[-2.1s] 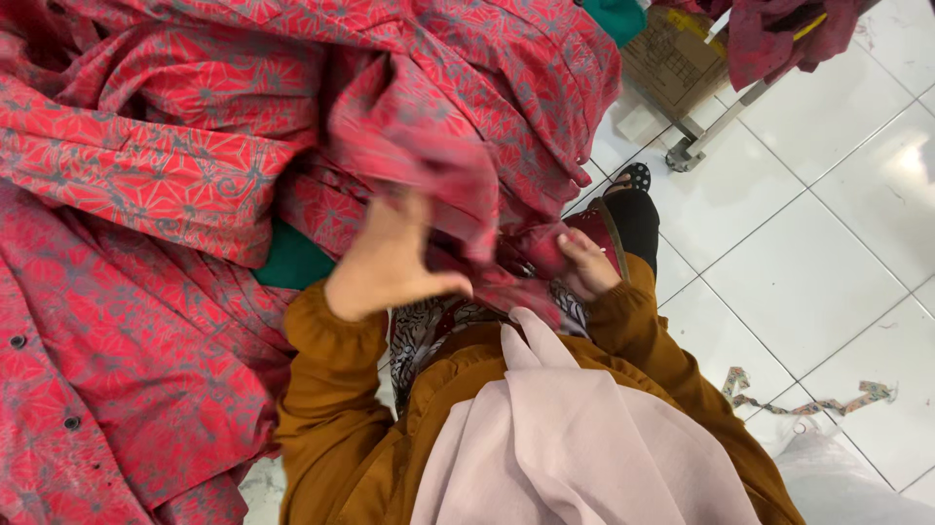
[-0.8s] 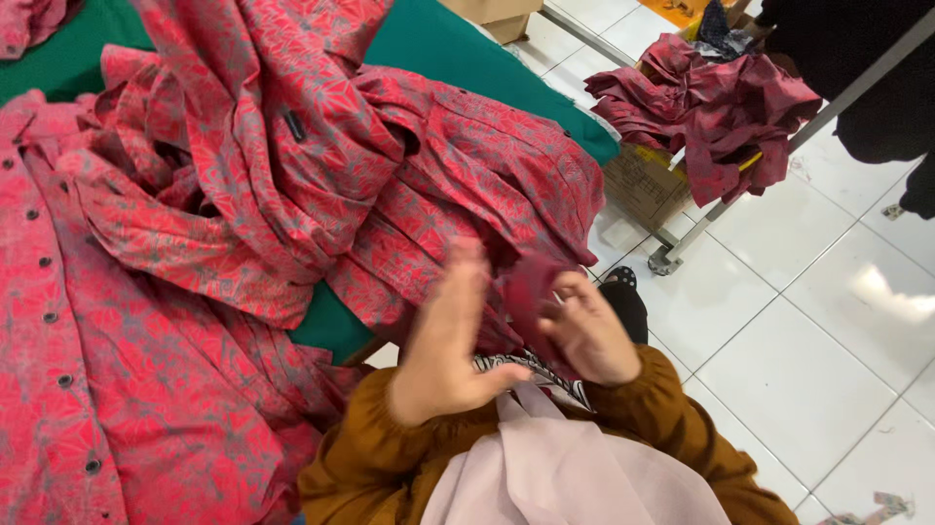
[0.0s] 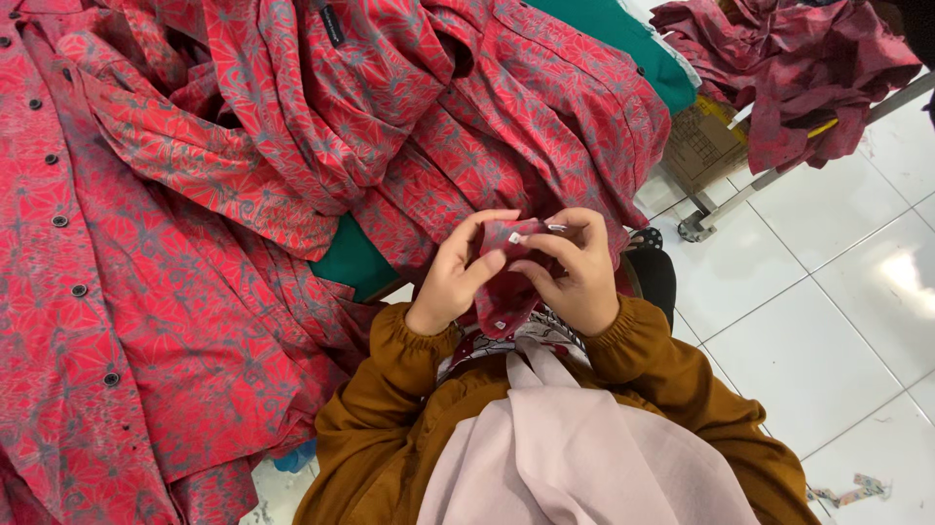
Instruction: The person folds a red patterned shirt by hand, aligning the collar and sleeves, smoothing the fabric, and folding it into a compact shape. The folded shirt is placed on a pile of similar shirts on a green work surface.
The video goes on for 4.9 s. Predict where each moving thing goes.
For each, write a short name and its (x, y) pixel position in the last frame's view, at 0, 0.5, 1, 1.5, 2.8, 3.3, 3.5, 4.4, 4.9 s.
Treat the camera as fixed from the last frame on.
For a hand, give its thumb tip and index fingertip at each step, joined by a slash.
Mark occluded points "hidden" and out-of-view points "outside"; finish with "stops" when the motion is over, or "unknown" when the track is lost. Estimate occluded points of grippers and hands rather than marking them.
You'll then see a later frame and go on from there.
left hand: (498, 251)/(513, 214) (503, 241)/(499, 214) (508, 243)/(503, 220) (494, 210)/(484, 182) (502, 243)/(504, 234) (560, 267)/(550, 229) (560, 259)/(559, 241) (578, 281)/(580, 265) (560, 272)/(559, 261)
right hand: (516, 266)/(528, 241) (526, 254)/(529, 248) (531, 258)/(535, 251) (541, 327)/(530, 310) (569, 308)/(581, 297) (543, 327)/(532, 307) (555, 323)/(551, 290) (593, 275)/(594, 266) (583, 276)/(590, 281)

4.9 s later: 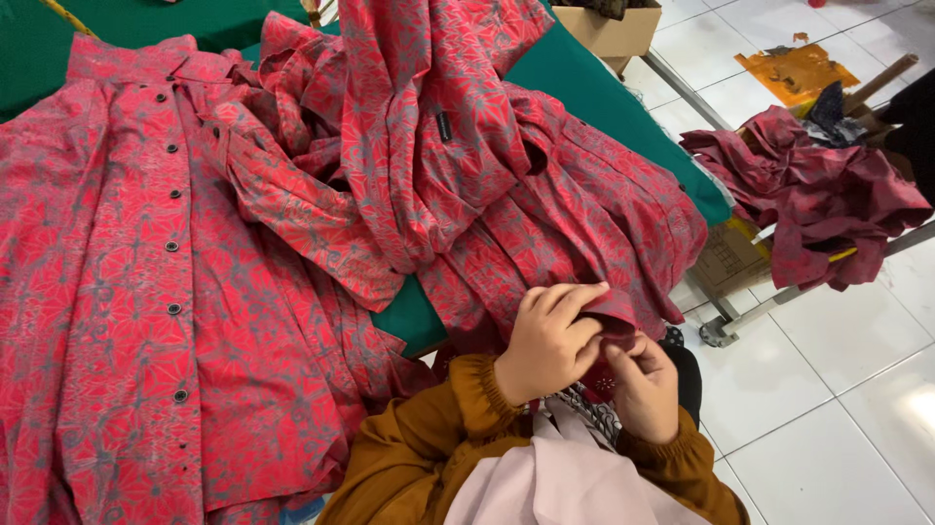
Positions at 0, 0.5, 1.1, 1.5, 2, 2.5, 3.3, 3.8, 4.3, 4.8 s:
red patterned shirt: (562, 233) (568, 231) (572, 236) (565, 221) (568, 224) (558, 215) (569, 208) (544, 223) (565, 218) (582, 218)
left hand: (596, 339)/(597, 329) (594, 335)/(595, 326) (594, 338)/(601, 326) (602, 350)/(612, 321) (650, 316)/(657, 306) (690, 303)/(694, 285) (684, 291)/(685, 282) (648, 314)/(644, 296) (623, 317)/(619, 308) (611, 336)/(602, 326)
right hand: (612, 347)/(619, 353) (602, 348)/(606, 343) (595, 356)/(603, 357) (611, 345)/(611, 333) (670, 330)/(671, 318) (706, 302)/(712, 292) (708, 291)/(716, 284) (669, 301)/(670, 294) (631, 325)/(638, 316) (651, 359)/(663, 337)

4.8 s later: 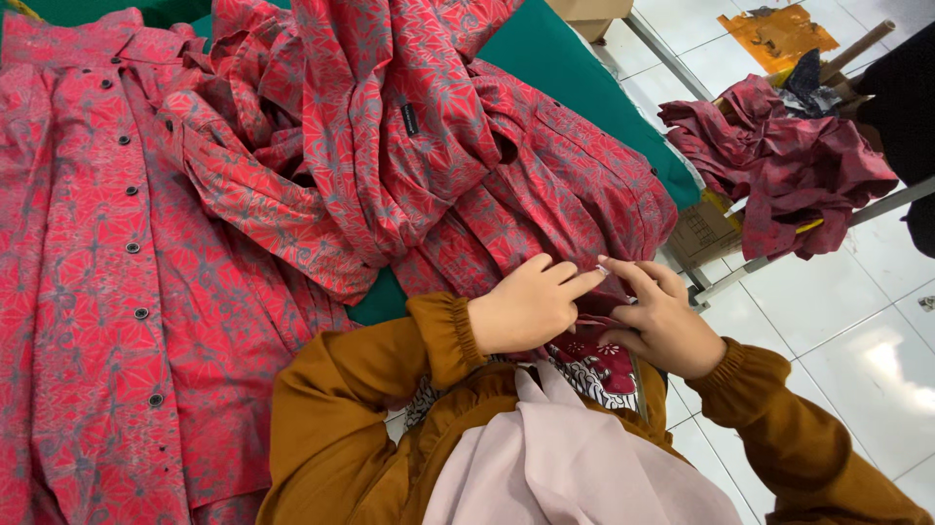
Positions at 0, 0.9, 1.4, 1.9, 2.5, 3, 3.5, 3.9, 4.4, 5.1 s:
red patterned shirt: (541, 204) (548, 212) (536, 214) (542, 213) (542, 213) (542, 213) (542, 213) (555, 211) (462, 176) (525, 190)
crumpled red patterned shirt: (377, 143) (377, 143) (369, 118) (368, 133) stops
left hand: (564, 326)/(556, 316) (516, 296)/(502, 282) (234, 30)/outside (433, 223)/(429, 225) (478, 300)/(482, 294) (604, 379)/(607, 368) (536, 260)/(556, 245) (595, 220)/(605, 208) (233, 9)/outside (413, 142)/(404, 79)
right hand: (604, 346)/(616, 325) (662, 320)/(686, 292) (642, 317)/(655, 294) (574, 337)/(579, 319) (603, 332)/(608, 316) (581, 364)/(584, 350) (715, 438)/(715, 437) (695, 429)/(699, 428) (679, 341)/(694, 330) (699, 305)/(706, 303)

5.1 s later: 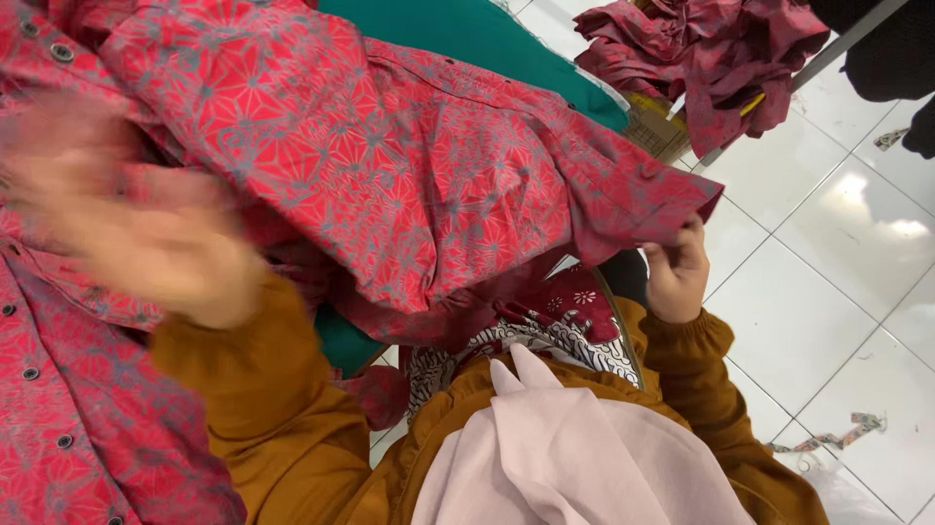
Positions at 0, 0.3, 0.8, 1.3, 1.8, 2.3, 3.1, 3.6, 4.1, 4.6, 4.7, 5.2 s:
red patterned shirt: (438, 182) (423, 167) (419, 159) (419, 161) (423, 169) (427, 169) (424, 161) (423, 161) (427, 161) stops
left hand: (270, 193)/(223, 134) (565, 282)/(604, 258) (534, 231)/(525, 222) (541, 223)/(546, 228) (529, 212)/(529, 201) (555, 276)/(574, 259) (552, 258)/(564, 245) (552, 260)/(572, 241) (550, 254)/(563, 233) (540, 270)/(556, 226) (541, 271)/(556, 223) (552, 264)/(558, 231)
right hand: (647, 241)/(652, 237) (588, 272)/(578, 271) (605, 239)/(602, 238) (554, 238)/(560, 231) (613, 255)/(620, 258) (605, 200)/(634, 199) (570, 272)/(570, 245) (565, 277)/(559, 251) (578, 271)/(570, 263) (578, 263)/(576, 261) (578, 263)/(576, 258) (577, 254)/(574, 247)

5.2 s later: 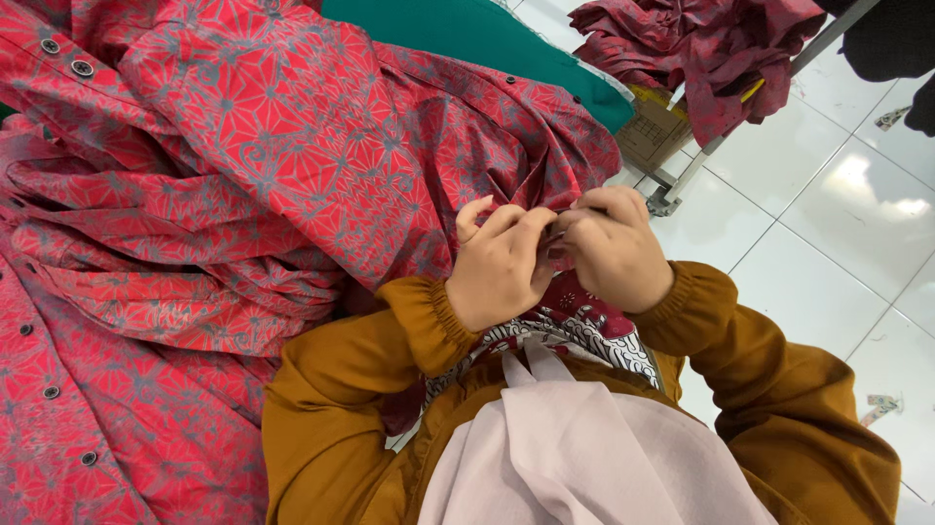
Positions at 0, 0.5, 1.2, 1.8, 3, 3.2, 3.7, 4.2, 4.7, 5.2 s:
red patterned shirt: (424, 160) (413, 161) (422, 155) (425, 155) (415, 186) (429, 190) (438, 202) (444, 199) (460, 192) (458, 176)
left hand: (547, 257)/(551, 223) (538, 250)/(549, 234) (514, 244)/(524, 264) (520, 265)/(524, 265) (209, 182)/(192, 178) (252, 181)/(234, 158) (493, 242)/(498, 175) (519, 327)/(556, 257) (476, 246)/(492, 244) (383, 156)/(405, 149)
right hand: (572, 246)/(569, 239) (570, 265)/(583, 236) (601, 268)/(595, 267) (559, 232)/(545, 230) (583, 285)/(585, 273) (584, 283)/(587, 269) (519, 290)/(534, 247) (572, 273)/(547, 256) (537, 321)/(562, 270) (576, 242)/(590, 238)

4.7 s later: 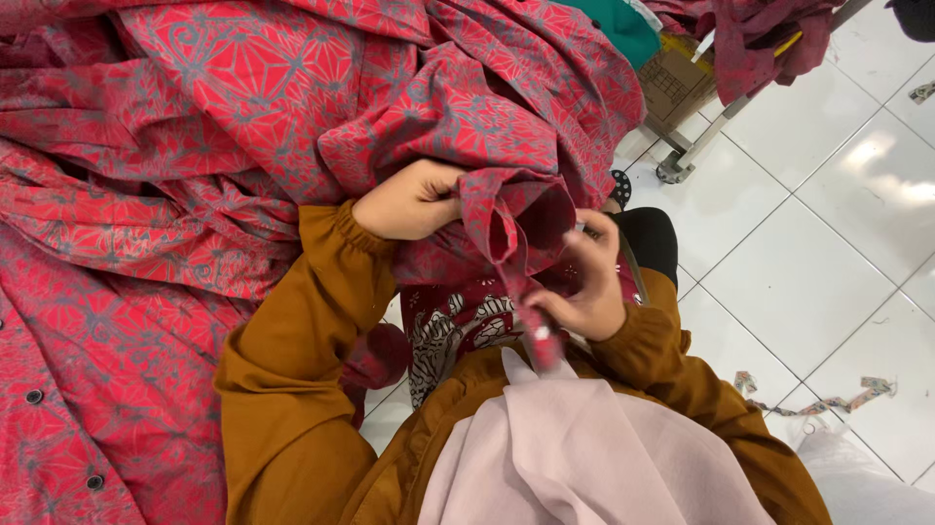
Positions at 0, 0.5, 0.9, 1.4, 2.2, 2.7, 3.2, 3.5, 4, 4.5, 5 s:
red patterned shirt: (460, 146) (460, 127) (450, 114) (426, 113) (433, 110) (436, 114) (451, 137) (460, 139) (455, 133) stops
left hand: (473, 207)/(492, 207) (375, 96)/(401, 90) (403, 145)/(396, 65) (457, 183)/(440, 175) (473, 162)/(463, 171) (462, 149)/(454, 142) (519, 293)/(557, 260) (530, 258)/(544, 245) (524, 243)/(542, 214) (538, 255)/(548, 230) (525, 244)/(550, 204)
right hand: (533, 293)/(564, 241) (583, 212)/(599, 209) (550, 135)/(566, 122) (497, 167)/(503, 165) (495, 190)/(504, 195) (527, 243)/(541, 227) (573, 258)/(564, 205) (624, 231)/(645, 224) (550, 277)/(552, 266) (546, 266)/(543, 235) (543, 270)/(582, 258)

